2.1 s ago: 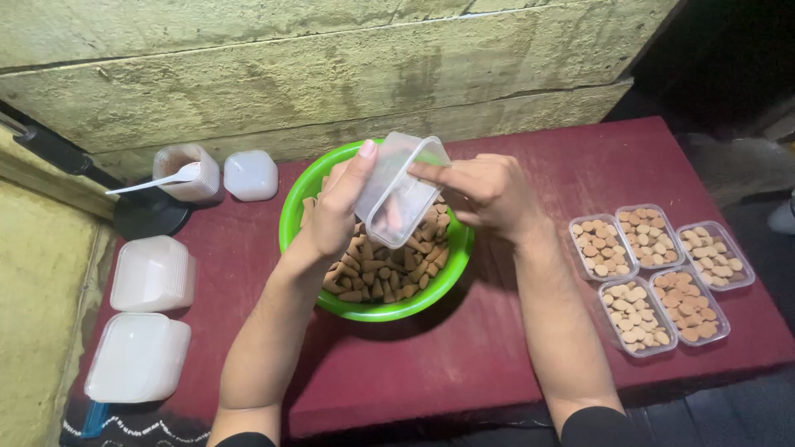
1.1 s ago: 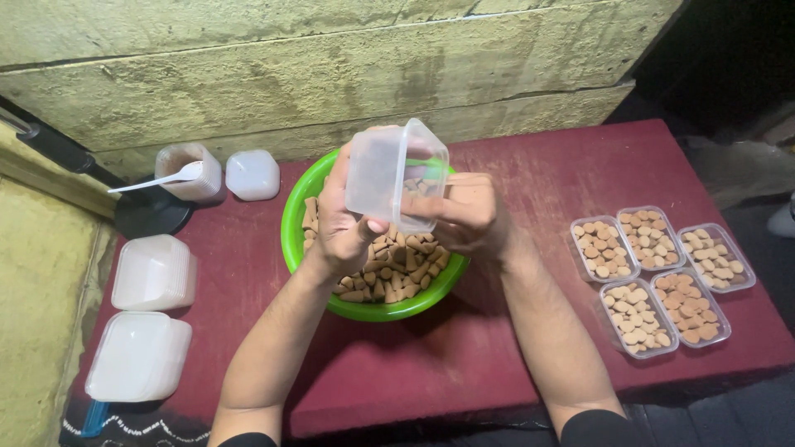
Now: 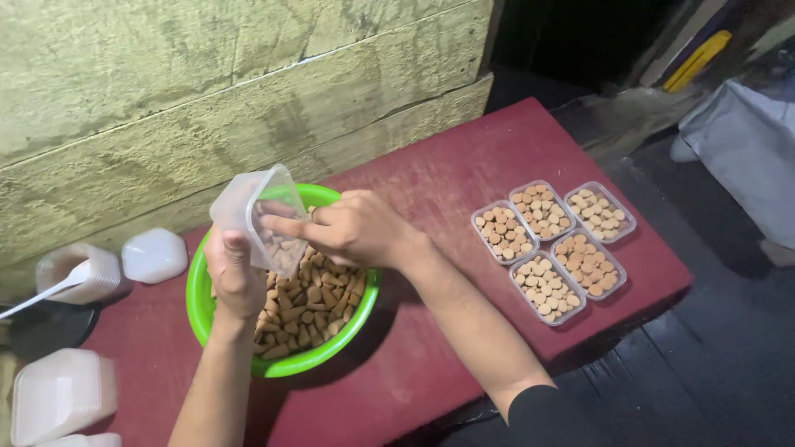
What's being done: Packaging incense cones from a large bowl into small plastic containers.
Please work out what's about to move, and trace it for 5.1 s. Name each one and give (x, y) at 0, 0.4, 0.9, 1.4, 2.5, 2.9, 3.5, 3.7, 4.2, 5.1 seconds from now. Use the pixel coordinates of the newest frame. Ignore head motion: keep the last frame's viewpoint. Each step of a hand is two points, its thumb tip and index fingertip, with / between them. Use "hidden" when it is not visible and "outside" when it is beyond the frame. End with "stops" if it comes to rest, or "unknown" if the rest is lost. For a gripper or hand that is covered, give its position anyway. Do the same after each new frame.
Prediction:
clear rectangular plastic container: (262, 220) (245, 220) (248, 220) (260, 219) (249, 242) (261, 253) (284, 260) (292, 267) (302, 284) (300, 289)
left hand: (222, 234)/(264, 198) (206, 230)/(254, 206) (218, 221)/(247, 234) (227, 209)/(263, 226) (197, 226)/(262, 240) (235, 243)/(268, 262) (250, 251)/(260, 213) (265, 254)/(286, 231) (266, 266)/(307, 283) (302, 340)/(297, 254)
right hand: (310, 230)/(268, 221) (293, 244)/(244, 227) (290, 256)/(267, 250) (305, 221)/(273, 203) (289, 272)/(252, 263) (300, 289)/(296, 289) (321, 303)/(289, 291) (325, 293)/(290, 281) (329, 279)/(314, 271) (329, 317)/(310, 308)

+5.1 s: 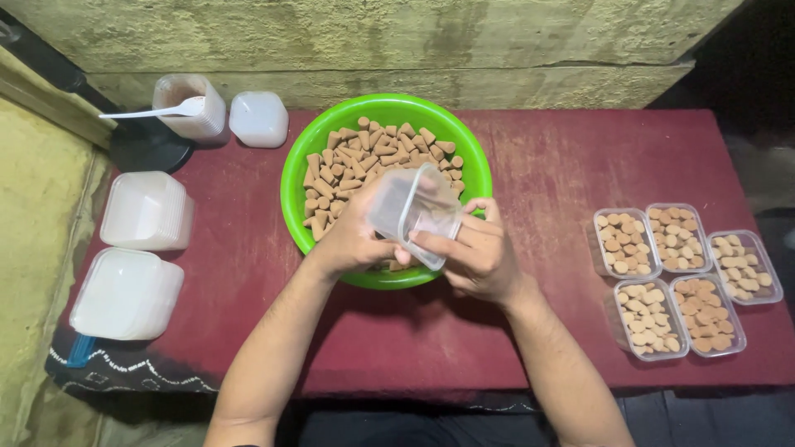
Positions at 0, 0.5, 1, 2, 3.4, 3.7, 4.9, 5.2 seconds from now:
left hand: (409, 267)/(426, 178) (410, 212)/(421, 159) (398, 198)/(413, 217) (412, 200)/(430, 241) (402, 195)/(417, 239) (397, 186)/(419, 240) (415, 187)/(423, 240) (412, 198)/(432, 239)
right hand: (426, 255)/(413, 238) (436, 237)/(426, 229) (427, 238)/(409, 213) (413, 261)/(438, 214) (414, 261)/(413, 203) (418, 265)/(411, 208) (401, 281)/(391, 231) (405, 285)/(390, 240)

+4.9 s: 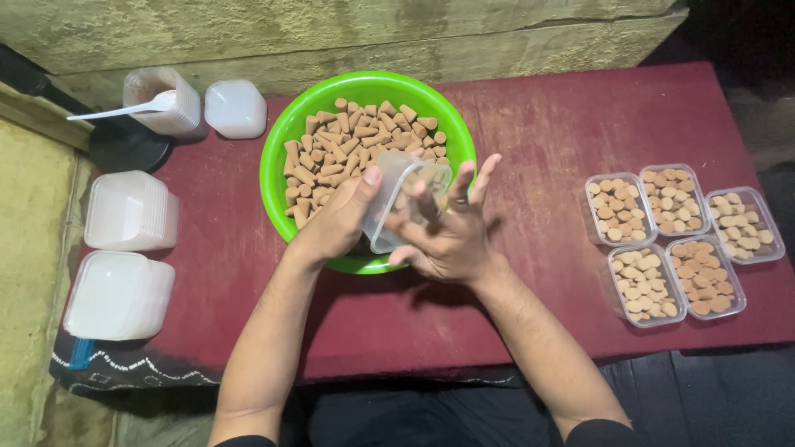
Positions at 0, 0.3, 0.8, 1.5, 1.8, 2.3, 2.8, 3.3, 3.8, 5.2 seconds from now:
clear rectangular plastic container: (405, 200) (406, 202) (385, 188) (393, 188) (388, 185) (394, 189) (407, 201) (405, 197) (404, 198) (383, 213)
left hand: (391, 167)/(407, 221) (388, 178)/(416, 220) (310, 179)/(412, 176) (350, 216)/(398, 183) (339, 186)/(402, 173) (346, 149)/(414, 138) (366, 173)/(401, 227) (360, 171)/(399, 216) (368, 170)/(411, 223) (363, 224)/(405, 171)
right hand: (389, 264)/(376, 215) (392, 269)/(375, 224) (423, 230)/(400, 206) (393, 250)/(374, 219) (407, 246)/(397, 239) (404, 255)/(397, 191) (399, 258)/(391, 195) (416, 256)/(392, 204) (410, 265)/(388, 216) (372, 263)/(386, 188)

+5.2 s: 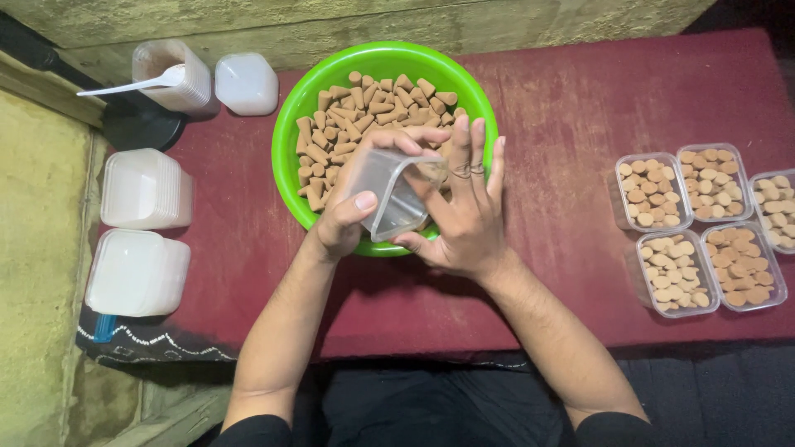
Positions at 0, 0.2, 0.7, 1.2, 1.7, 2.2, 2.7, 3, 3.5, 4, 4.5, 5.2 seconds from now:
clear rectangular plastic container: (397, 194) (396, 195) (385, 201) (386, 201) (381, 197) (383, 201) (369, 188) (372, 179) (390, 190) (395, 182) (425, 156) (444, 167)
left hand: (376, 205)/(421, 148) (367, 202)/(408, 148) (349, 206)/(391, 155) (356, 211)/(397, 164) (354, 214)/(373, 161) (358, 223)/(374, 172) (344, 204)/(351, 149) (326, 183)/(353, 114) (353, 181)/(392, 124) (327, 130)/(398, 131) (431, 174)/(407, 134) (435, 196)/(434, 160)
right hand: (386, 245)/(401, 166) (385, 241)/(394, 172) (382, 251)/(398, 208) (389, 223)/(390, 184) (390, 225)/(381, 185) (375, 249)/(365, 231) (421, 232)/(418, 224) (437, 200)/(446, 223) (414, 223)/(388, 192) (410, 248)/(412, 238) (499, 171)/(527, 125) (451, 195)/(596, 118)

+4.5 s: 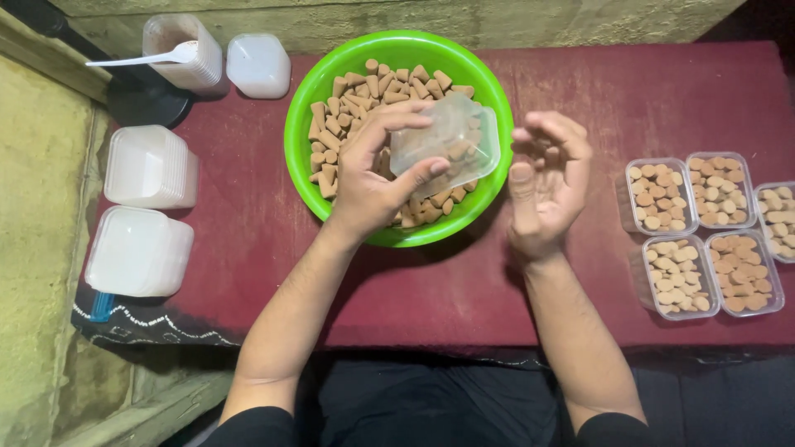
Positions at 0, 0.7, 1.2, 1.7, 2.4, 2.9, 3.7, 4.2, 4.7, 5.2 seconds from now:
clear rectangular plastic container: (445, 145) (464, 158) (464, 160) (457, 160) (459, 163) (438, 160) (459, 278) (478, 280) (459, 282) (453, 278)
left hand: (450, 164)/(429, 122) (454, 185)/(456, 149) (451, 175)/(459, 138) (456, 176)/(423, 82) (460, 174)/(459, 131) (410, 119)/(429, 109) (417, 294)/(438, 247) (450, 325)/(441, 262) (435, 325)/(430, 265) (349, 247)/(346, 243)
right hand: (520, 163)/(550, 119) (466, 187)/(617, 116) (474, 182)/(492, 141) (474, 182)/(491, 134) (481, 171)/(533, 99) (468, 172)/(490, 134) (500, 277)/(507, 255) (510, 276)/(506, 243) (491, 272)/(487, 240) (491, 267)/(491, 243)

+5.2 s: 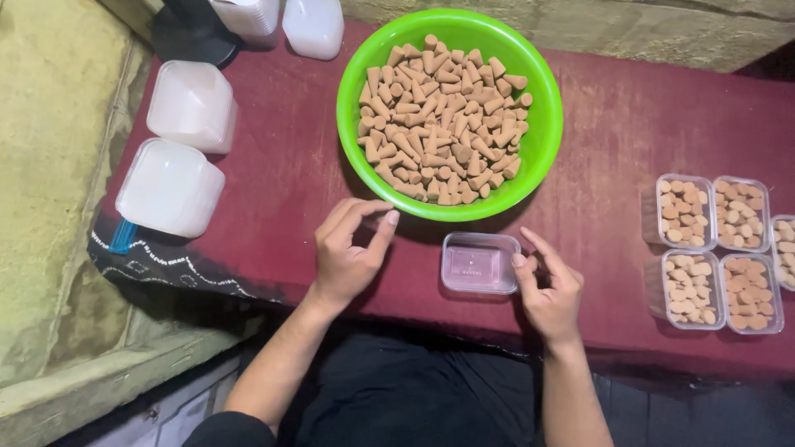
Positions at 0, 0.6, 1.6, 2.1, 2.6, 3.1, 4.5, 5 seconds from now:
tan incense cone: hidden hidden hidden (494, 278) (499, 252) (450, 239) (456, 235) hidden
tan incense cone: hidden hidden hidden hidden (425, 232) (410, 225) (533, 255) (504, 242)
tan incense cone: hidden hidden hidden hidden hidden (399, 239) (419, 257) (486, 240)
left hand: (396, 213)/(394, 208) (438, 154)/(456, 128) (478, 162)/(489, 155) (490, 279)/(498, 267) (429, 252)/(432, 241) (412, 238)/(415, 228) (431, 267)/(419, 246) (478, 243)/(489, 241)
right hand: (518, 256)/(523, 233) (523, 255)/(532, 230) (534, 257)/(541, 237) (485, 283)/(501, 272) (500, 263)/(498, 246) (456, 253)/(455, 243) (530, 251)/(533, 244) (505, 246)/(507, 243)

